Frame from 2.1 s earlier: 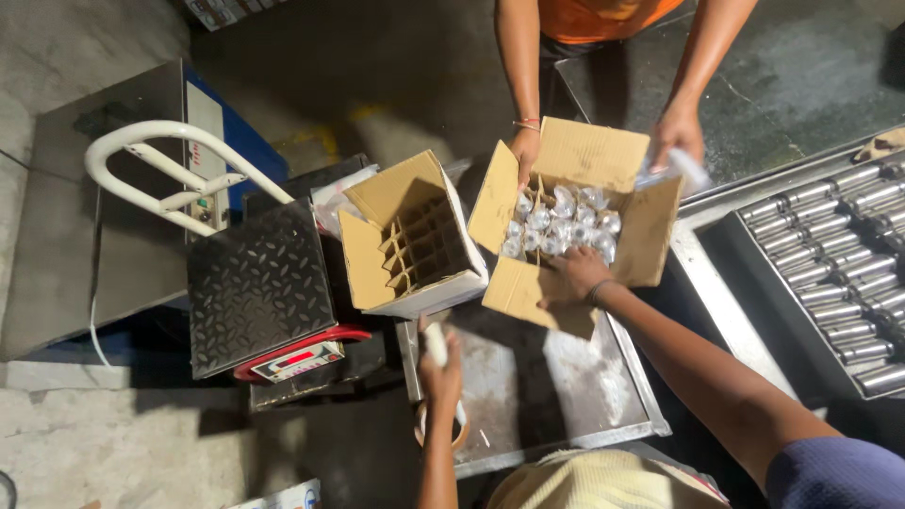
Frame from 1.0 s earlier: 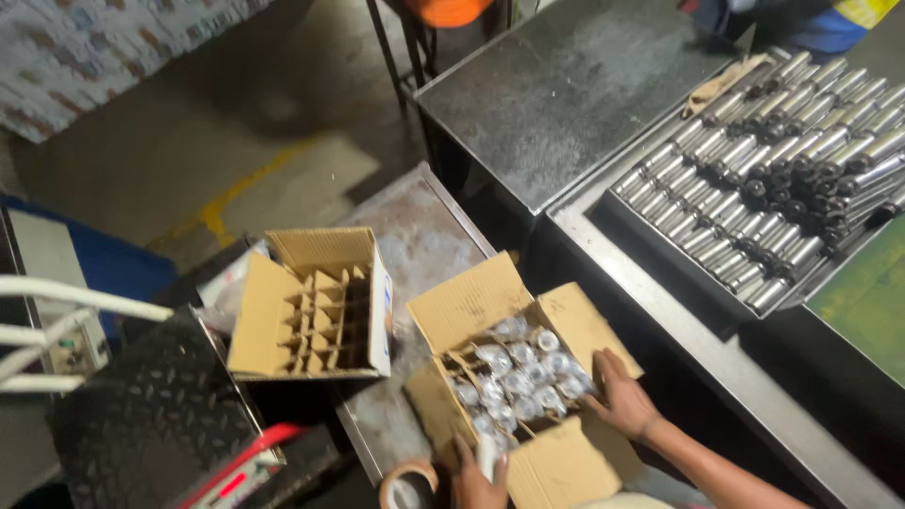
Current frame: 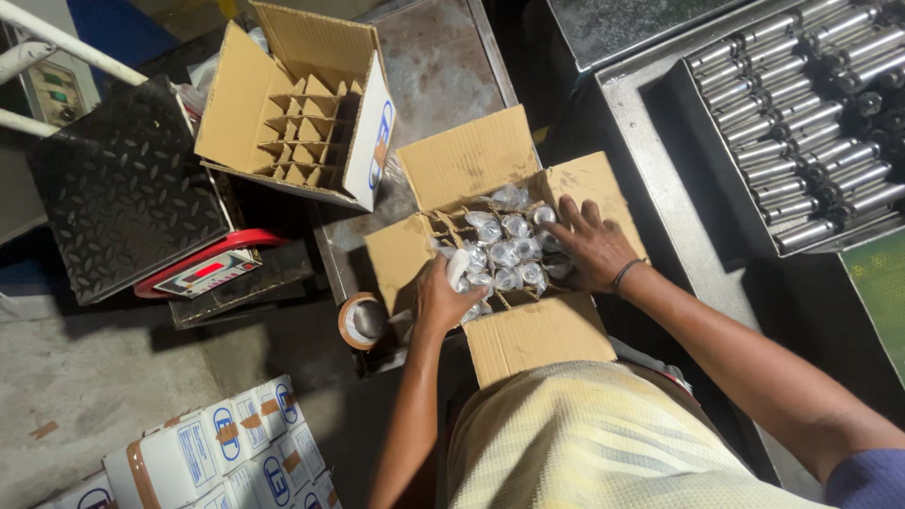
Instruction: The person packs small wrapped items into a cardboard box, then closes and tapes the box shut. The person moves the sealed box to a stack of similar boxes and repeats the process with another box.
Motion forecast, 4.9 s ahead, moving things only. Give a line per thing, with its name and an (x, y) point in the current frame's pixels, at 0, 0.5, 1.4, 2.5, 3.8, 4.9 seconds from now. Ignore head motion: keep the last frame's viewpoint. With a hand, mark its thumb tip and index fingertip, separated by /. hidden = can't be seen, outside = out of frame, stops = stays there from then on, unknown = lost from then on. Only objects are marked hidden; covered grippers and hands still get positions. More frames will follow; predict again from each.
white bundle of plastic bags: (457, 269) (454, 258) (448, 258) (494, 288) (525, 279) (558, 273)
clear plastic bag: hidden hidden hidden hidden (580, 289) (587, 256)
left hand: (484, 290)/(454, 263) (474, 266)/(448, 241) (472, 269)/(442, 247) (506, 283)/(511, 258) (560, 255)/(550, 250) (587, 268)/(563, 277)
right hand: (575, 283)/(550, 223) (572, 288)/(549, 229) (565, 261)/(526, 194) (557, 272)/(543, 224) (584, 263)/(589, 278) (795, 176)/(797, 170)

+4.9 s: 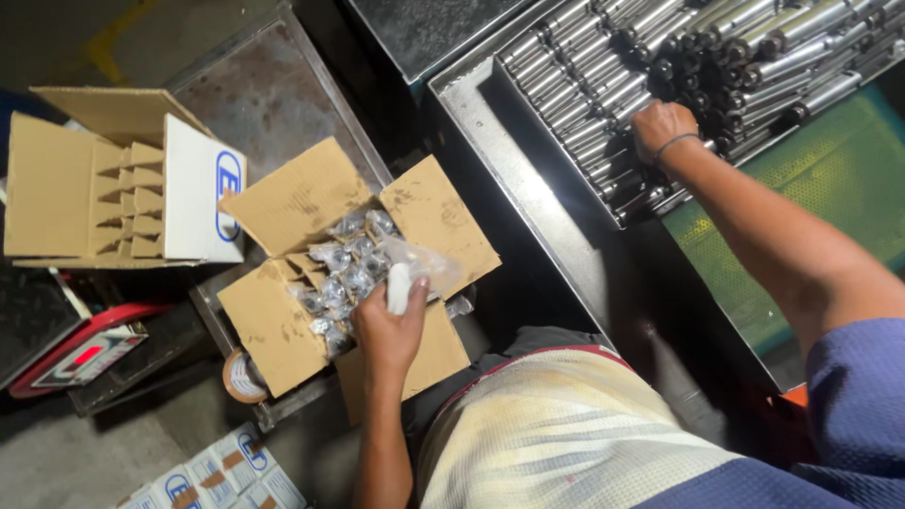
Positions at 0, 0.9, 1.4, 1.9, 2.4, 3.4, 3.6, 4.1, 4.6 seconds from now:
white bundle of plastic bags: (399, 290) (387, 335) (345, 380) (339, 360) (428, 310) (395, 294) (392, 298) (447, 295) (352, 368)
clear plastic bag: (424, 266) (420, 304) (390, 327) (368, 317) hidden hidden hidden hidden hidden
steel pin: (643, 141) (436, 320) (393, 329) (370, 321) hidden hidden hidden hidden hidden
clear plastic bag: hidden hidden hidden hidden (414, 270) (421, 281) (422, 286) (408, 284) (392, 316)
steel pin: hidden hidden hidden hidden hidden (655, 138) (663, 137) (449, 278) (393, 319)
left hand: (422, 279)/(408, 291) (381, 300)/(393, 294) (331, 356)/(345, 340) (336, 327)/(349, 314) (407, 282)/(415, 263) (411, 284)/(404, 285) (409, 290)/(406, 286) (442, 294)/(445, 284) (341, 330)/(352, 326)
right hand: (641, 135)/(643, 129) (437, 310)/(427, 293) (385, 332)/(394, 297) (377, 317)/(380, 294) (423, 277)/(436, 275) (644, 135)/(650, 139) (638, 145)/(663, 131) (461, 280)/(448, 252) (412, 334)/(400, 293)

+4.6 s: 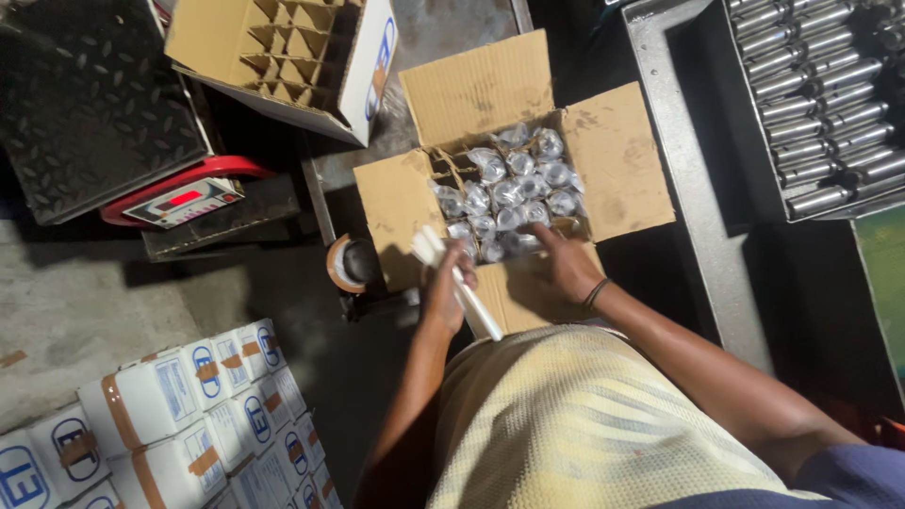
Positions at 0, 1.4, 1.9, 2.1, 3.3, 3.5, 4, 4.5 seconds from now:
white bundle of plastic bags: (458, 284) (560, 236) (615, 246) (543, 259) (482, 276) (512, 259) (571, 230) (524, 241)
clear plastic bag: hidden (595, 224) (563, 219) (589, 243) (544, 222) hidden hidden hidden
steel pin: hidden (844, 156) (610, 226) (604, 258) (546, 225) hidden hidden hidden
clear plastic bag: hidden hidden hidden hidden hidden hidden (620, 234) (565, 228)
left hand: (461, 243)/(465, 243) (584, 234)/(561, 239) (615, 244)/(610, 225) (562, 226)/(566, 224) (493, 245)/(499, 235) (504, 233)/(509, 214) (597, 226)/(592, 223) (555, 234)/(536, 242)
right hand: (535, 267)/(538, 222) (838, 170)/(844, 169) (626, 244)/(613, 212) (609, 240)/(589, 227) (537, 232)/(543, 216) (546, 241)/(553, 231) (647, 214)/(634, 180) (820, 100)/(823, 83)

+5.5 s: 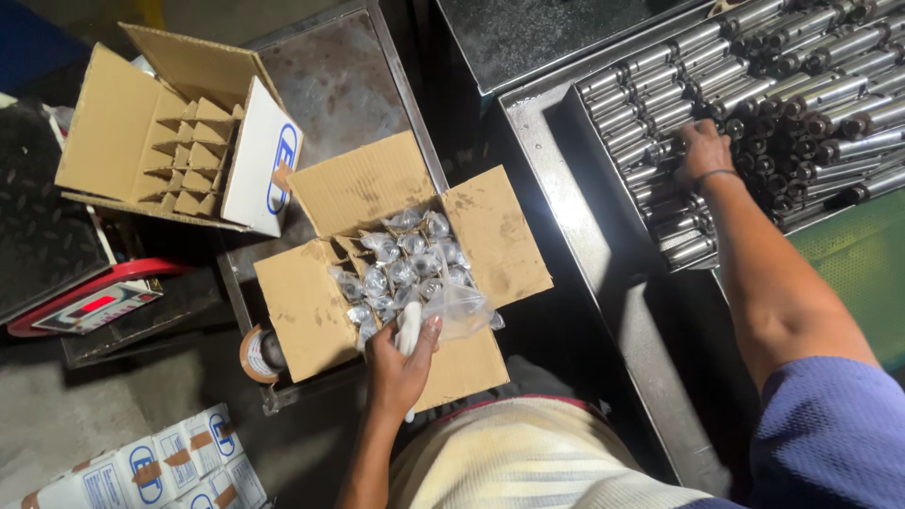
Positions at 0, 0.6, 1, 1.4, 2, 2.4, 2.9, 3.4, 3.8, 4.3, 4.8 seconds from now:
white bundle of plastic bags: (409, 331) (426, 310) (365, 373) (346, 398) (384, 345) (450, 303) (417, 309) (431, 299) (412, 331) (350, 392) (388, 340)
clear plastic bag: (455, 307) (451, 285) (418, 332) (370, 250) hidden hidden hidden hidden hidden hidden hidden
steel pin: (693, 148) (490, 306) (439, 333) (371, 254) hidden hidden hidden hidden hidden hidden hidden
clear plastic bag: hidden hidden hidden hidden hidden (477, 336) (456, 302) (462, 303) (430, 300) (345, 238) (339, 252)
steel pin: hidden hidden hidden hidden hidden hidden (889, 116) (666, 184) (438, 299) (357, 242) (339, 252)
left hand: (436, 320)/(432, 326) (451, 309)/(449, 308) (358, 329)/(368, 329) (330, 355)/(341, 366) (371, 325)/(380, 306) (461, 300)/(451, 299) (442, 304)/(425, 310) (450, 291)/(443, 290) (416, 301)/(424, 290) (339, 348)/(343, 352) (374, 319)/(384, 300)
right hand: (679, 163)/(679, 128) (517, 321)/(508, 308) (431, 315)/(417, 305) (363, 273)/(361, 263) (397, 322)/(395, 311) (474, 323)/(471, 275) (830, 113)/outside (702, 206)/(681, 220) (452, 307)/(439, 289) (340, 245)/(352, 231) (408, 310)/(411, 300)

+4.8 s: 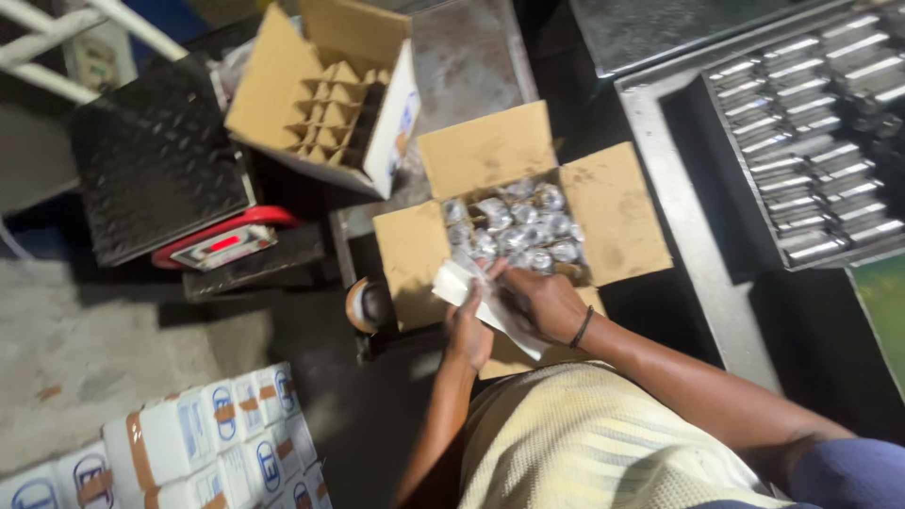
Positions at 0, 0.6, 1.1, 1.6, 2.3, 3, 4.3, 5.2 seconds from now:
white bundle of plastic bags: (484, 307) (540, 249) (537, 264) (540, 268) (474, 329) (452, 345) (544, 271) (547, 321)
clear plastic bag: hidden (565, 255) (579, 251) (558, 242) (515, 301) (481, 233) hidden hidden
steel pin: hidden hidden outside (587, 272) (532, 309) (485, 236) hidden hidden
clear plastic bag: hidden hidden hidden hidden hidden hidden (584, 267) (491, 295)
steel pin: hidden hidden hidden hidden hidden hidden outside (535, 293)
left hand: (474, 284)/(482, 269) (561, 258)/(545, 255) (562, 255)/(549, 271) (552, 263)/(548, 260) (477, 289)/(485, 286) (451, 310)/(457, 299) (565, 264)/(553, 270) (552, 322)/(549, 322)
right hand: (513, 277)/(515, 268) (702, 222)/(733, 180) outside (622, 263)/(620, 258) (535, 290)/(526, 293) (471, 252)/(478, 233) outside (550, 298)/(541, 283)

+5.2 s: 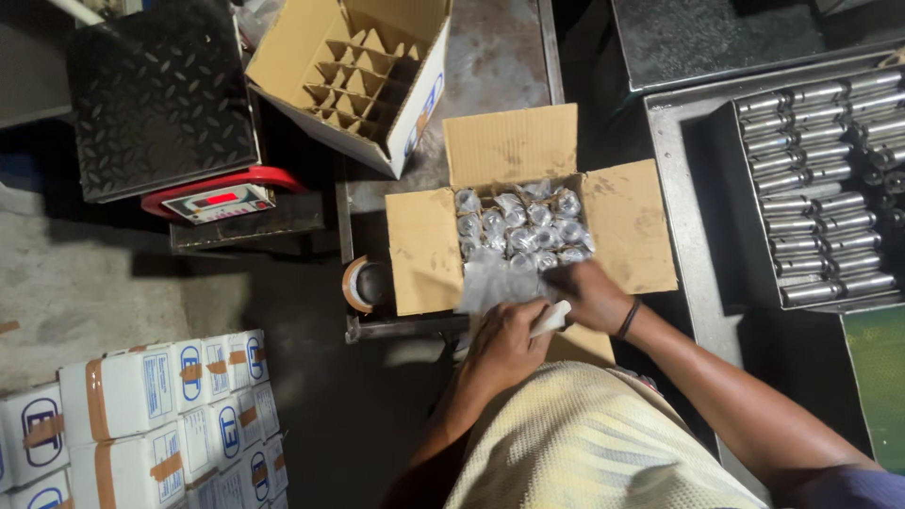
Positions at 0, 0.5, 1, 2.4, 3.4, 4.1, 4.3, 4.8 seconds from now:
white bundle of plastic bags: (550, 318) (447, 319) (460, 322) (548, 266) (543, 303) (448, 320) (453, 325) (457, 309)
clear plastic bag: (495, 286) (489, 213) (506, 203) hidden hidden hidden hidden hidden
steel pin: (537, 290) (512, 217) (509, 206) hidden hidden hidden hidden hidden
clear plastic bag: hidden hidden hidden (587, 276) (511, 251) (491, 275) (507, 204) hidden
steel pin: hidden hidden hidden outside (533, 271) (520, 283) (513, 207) hidden
left hand: (556, 320)/(551, 320) (447, 270)/(453, 280) (467, 292)/(476, 282) (575, 264)/(556, 274) (560, 303)/(559, 304) (452, 274)/(457, 289) (455, 280)/(454, 289) (460, 284)/(460, 270)
right hand: (552, 296)/(544, 281) (507, 228)/(510, 205) (503, 196)/(505, 183) outside (552, 319)/(534, 288) (522, 275)/(514, 255) (509, 207)/(511, 187) (498, 238)/(507, 221)

